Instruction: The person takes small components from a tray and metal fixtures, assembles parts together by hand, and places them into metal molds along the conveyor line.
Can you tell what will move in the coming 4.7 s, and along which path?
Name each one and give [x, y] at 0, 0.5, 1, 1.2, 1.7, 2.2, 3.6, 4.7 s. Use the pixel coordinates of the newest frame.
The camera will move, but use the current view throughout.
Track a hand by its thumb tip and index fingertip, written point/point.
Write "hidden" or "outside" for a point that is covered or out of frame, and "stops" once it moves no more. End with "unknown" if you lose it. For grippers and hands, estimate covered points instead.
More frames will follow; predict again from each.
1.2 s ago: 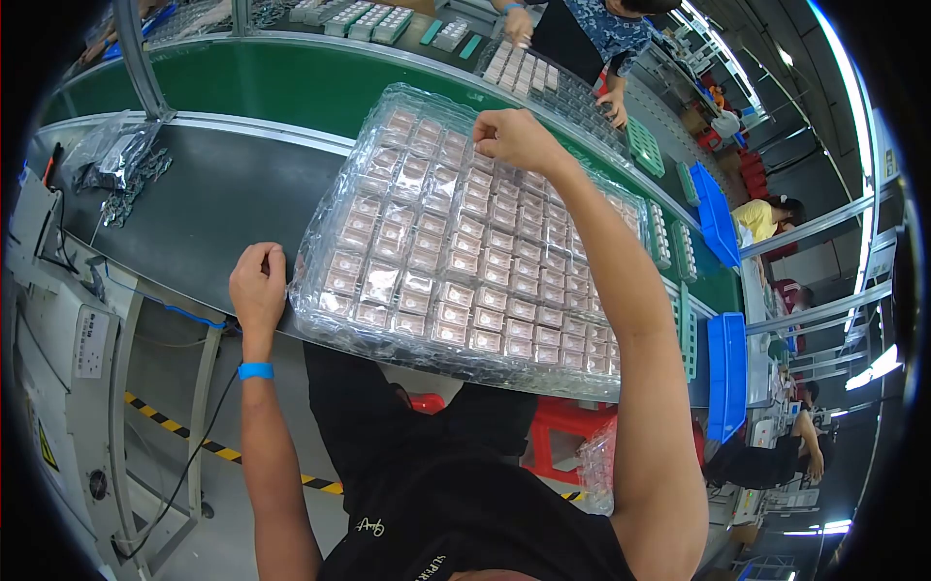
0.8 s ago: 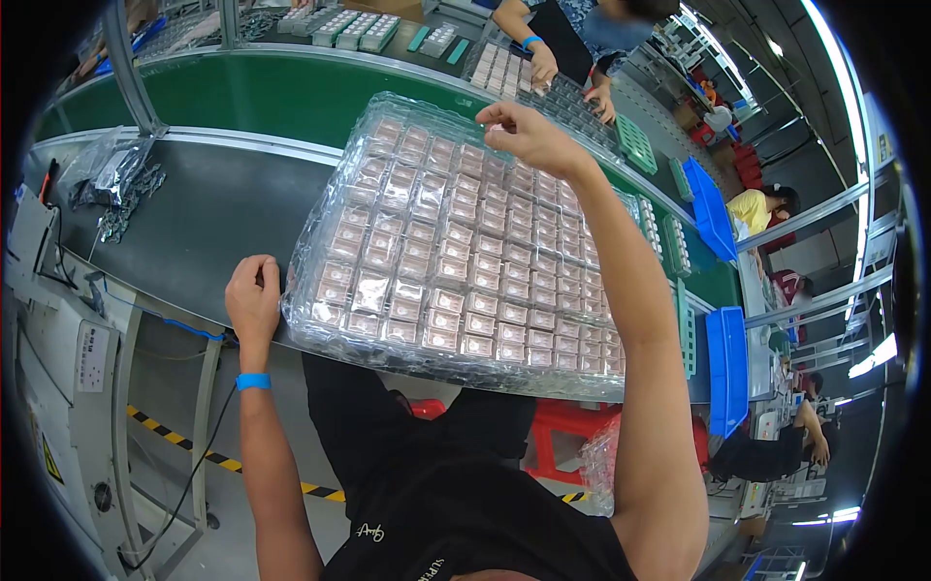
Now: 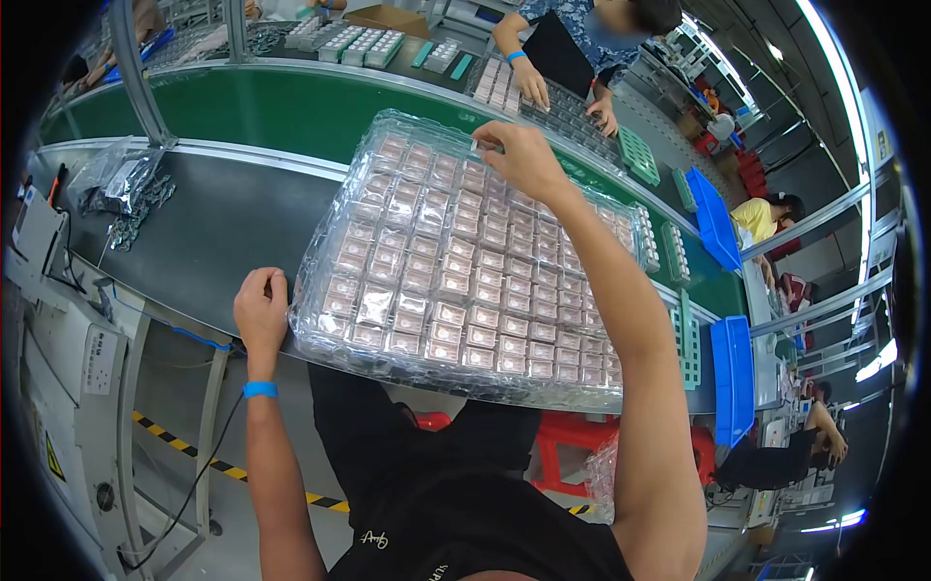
gray notched metal fixture: hidden hidden [655, 351] [657, 345] [695, 346] [713, 317] [709, 332] [709, 332]
metal fixture with white components: [644, 237] [644, 237] [644, 237] [644, 237] [644, 237] [644, 237] [651, 341] [636, 340]
left hand: [275, 273]/[276, 275] [275, 274]/[275, 275] [266, 274]/[264, 268] [268, 273]/[264, 265] [296, 293]/[295, 280] [294, 301]/[292, 288] [280, 281]/[275, 259] [253, 276]/[248, 255]
right hand: [486, 155]/[478, 137] [485, 155]/[481, 141] [674, 288]/[679, 284] [637, 340]/[662, 325] [682, 353]/[698, 335] [700, 309]/[711, 302] [641, 373]/[666, 356] [654, 346]/[648, 348]

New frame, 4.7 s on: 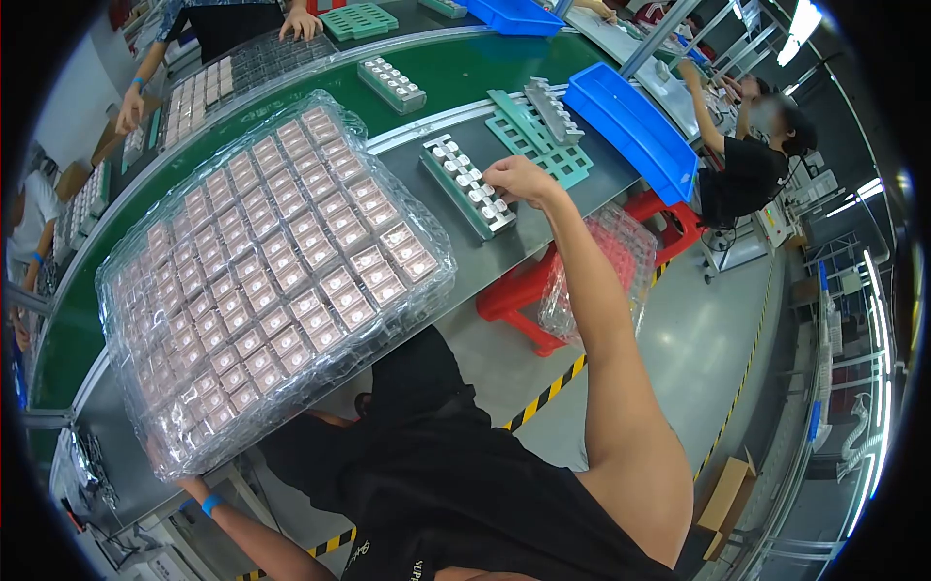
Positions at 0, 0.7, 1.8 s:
narrow green strip: hidden [484, 147] [506, 109]
right hand: [481, 179]/[480, 184] [495, 160]/[496, 164] [507, 141]/[518, 128]

